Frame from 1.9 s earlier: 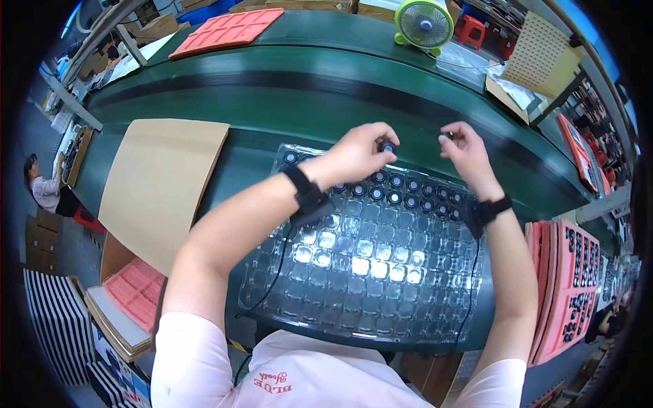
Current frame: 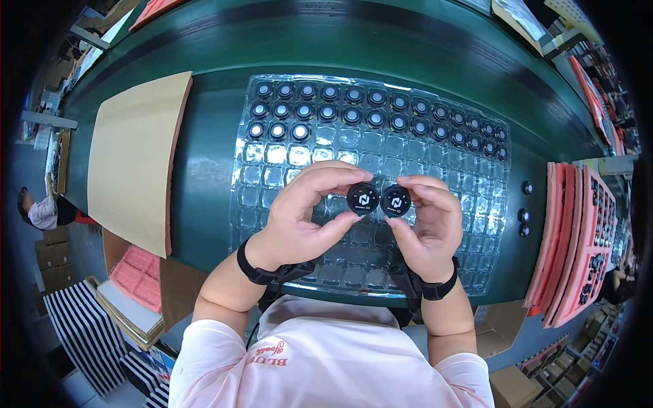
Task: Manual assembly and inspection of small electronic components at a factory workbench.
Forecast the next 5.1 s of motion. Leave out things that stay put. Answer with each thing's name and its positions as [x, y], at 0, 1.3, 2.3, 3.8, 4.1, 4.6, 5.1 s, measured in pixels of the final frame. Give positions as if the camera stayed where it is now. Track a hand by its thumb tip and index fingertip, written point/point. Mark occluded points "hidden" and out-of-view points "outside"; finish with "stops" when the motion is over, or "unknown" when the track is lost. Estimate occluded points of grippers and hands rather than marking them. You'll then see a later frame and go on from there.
round black electronic module: [362, 198] [364, 201] [363, 197] [359, 201] [339, 155] [326, 139] [326, 133]
round black electronic module: [395, 201] [393, 204] [397, 204] [387, 202] [388, 191] [382, 188] [365, 183]
left hand: [354, 217]/[361, 174] [358, 213]/[366, 189] [355, 207]/[362, 186] [364, 208]/[369, 193] [340, 169]/[341, 147] [318, 145]/[324, 133] [320, 143]/[321, 129]
right hand: [385, 220]/[411, 189] [383, 214]/[390, 195] [382, 212]/[388, 192] [382, 208]/[386, 192] [379, 202]/[386, 179] [375, 199]/[383, 181] [368, 191]/[371, 175]

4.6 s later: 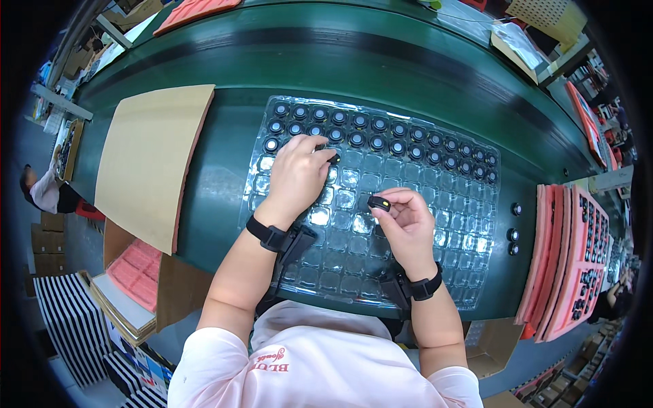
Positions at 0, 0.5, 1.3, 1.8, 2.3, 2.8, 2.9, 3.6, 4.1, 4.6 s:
round black electronic module: [380, 203] [365, 198] [353, 158] stops
round black electronic module: [516, 209] [516, 209] [516, 209] [519, 209] [501, 184] [398, 182] [405, 187] [406, 196] [377, 207] [378, 208]
left hand: [325, 163]/[331, 153] [327, 162]/[329, 149] [326, 160]/[328, 150] [345, 177]/[348, 172] [343, 179]/[346, 176] [341, 182]/[344, 176] [347, 185]/[350, 176] [362, 193]/[370, 183] [376, 230]/[381, 192] [370, 229]/[381, 195]
right hand: [373, 212]/[381, 196] [367, 205]/[370, 190] [380, 183]/[380, 165] [519, 211]/[524, 204] [494, 193]/[503, 182] [383, 191]/[391, 165] [389, 191]/[399, 167] [388, 199]/[399, 183] [383, 218]/[378, 203] [392, 205]/[394, 197]

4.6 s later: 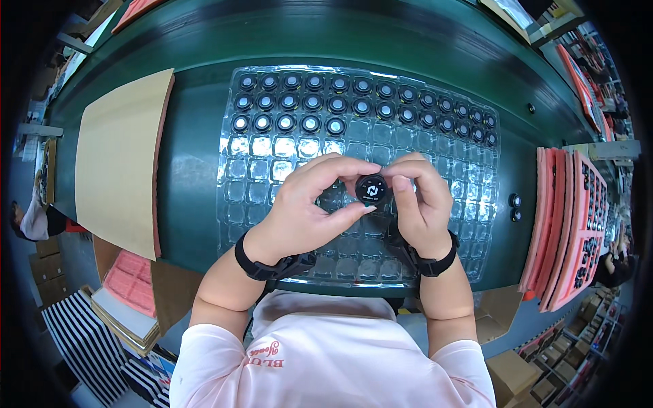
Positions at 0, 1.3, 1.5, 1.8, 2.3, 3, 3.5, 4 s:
round black electronic module: [371, 190] [375, 190] [373, 184] [378, 185] [369, 195] [363, 199] [370, 160] [360, 129]
left hand: [363, 210]/[372, 170] [364, 206]/[375, 173] [360, 196]/[371, 166] [351, 192]/[362, 164] [351, 199]/[369, 179] [352, 207]/[369, 188] [340, 174]/[342, 156] [345, 179]/[344, 166]
right hand: [386, 181]/[388, 171] [384, 172]/[382, 180] [366, 194]/[372, 174] [370, 192]/[373, 172] [362, 204]/[363, 182] [360, 205]/[359, 187] [366, 168]/[373, 153] [370, 144]/[369, 138]

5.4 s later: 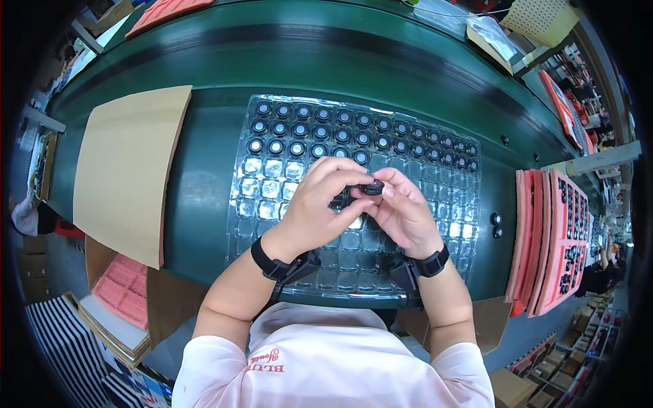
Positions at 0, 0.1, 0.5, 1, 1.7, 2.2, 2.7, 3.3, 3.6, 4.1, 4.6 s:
round black electronic module: [372, 188] [370, 195] [378, 203] [378, 204] [381, 207] [381, 207] [385, 208] [383, 209] [380, 183] [382, 162] [383, 161]
round black electronic module: [505, 140] [505, 140] [505, 140] [505, 140] [505, 140] [505, 140] [505, 140] [505, 140] [505, 140] [505, 140] [442, 108]
left hand: [364, 202]/[368, 179] [364, 204]/[367, 185] [365, 215]/[370, 198] [361, 215]/[368, 199] [356, 214]/[372, 200] [363, 218]/[366, 201] [362, 217]/[368, 201] [366, 208]/[360, 206] [359, 191]/[358, 194] stops
right hand: [386, 188]/[374, 174] [384, 193]/[371, 181] [383, 205]/[369, 196] [372, 210]/[361, 193] [365, 222]/[367, 191] [363, 223]/[374, 195] [371, 218]/[379, 201] [369, 218]/[374, 201] [380, 191]/[383, 176] [388, 173]/[388, 170] [444, 114]/[439, 104]

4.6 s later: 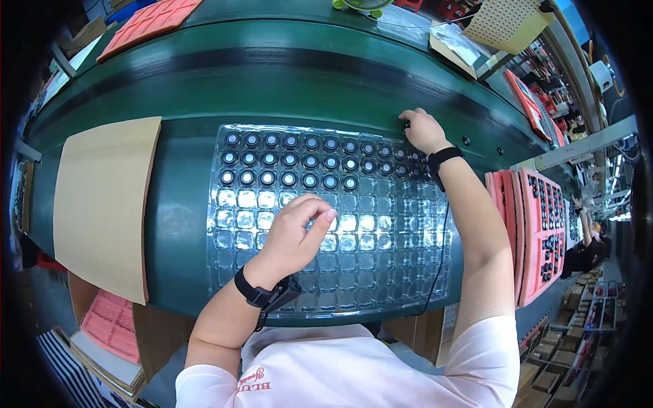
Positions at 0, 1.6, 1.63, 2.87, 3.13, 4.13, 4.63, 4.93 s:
round black electronic module: [406, 123] [369, 233] [369, 233] [358, 236] [356, 238] [368, 186] stops
round black electronic module: [466, 141] [466, 141] [466, 141] [466, 141] [466, 141] [466, 141] [395, 120] [369, 126]
left hand: [332, 214]/[328, 217] [329, 240]/[346, 223] [329, 240]/[345, 221] [337, 242]/[342, 227] [339, 237]/[336, 231] [331, 219]/[332, 220] stops
right hand: [409, 127]/[403, 118] [337, 253]/[343, 218] [338, 253]/[346, 218] [347, 242]/[353, 227] [344, 242]/[347, 228] [374, 191]/[375, 188] [400, 124]/[393, 112] [369, 134]/[363, 120]

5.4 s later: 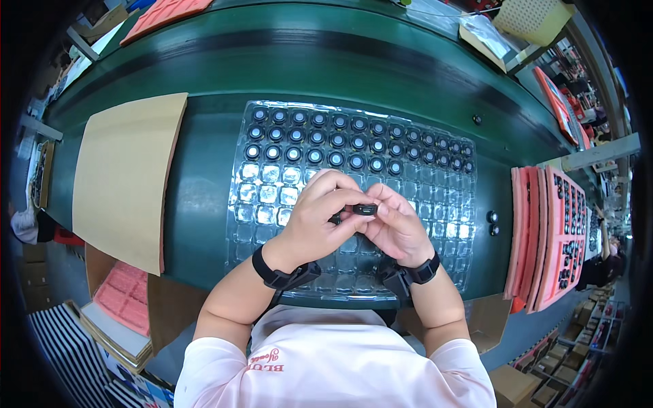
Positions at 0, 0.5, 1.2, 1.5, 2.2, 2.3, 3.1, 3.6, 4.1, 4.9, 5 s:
round black electronic module: [364, 209] [395, 206] [404, 206] [403, 207] [403, 207] [404, 205] hidden hidden hidden hidden hidden
left hand: [364, 220]/[369, 200] [363, 225]/[373, 207] [360, 226]/[363, 204] [360, 222]/[362, 210] [361, 219]/[360, 213] [362, 216]/[361, 211] [361, 195]/[357, 197] [361, 198]/[357, 200] [362, 203]/[354, 202] [374, 204]/[364, 198] [376, 199]/[365, 194]
right hand: [380, 207]/[368, 197] [377, 218]/[366, 199] [361, 235]/[377, 205] stops

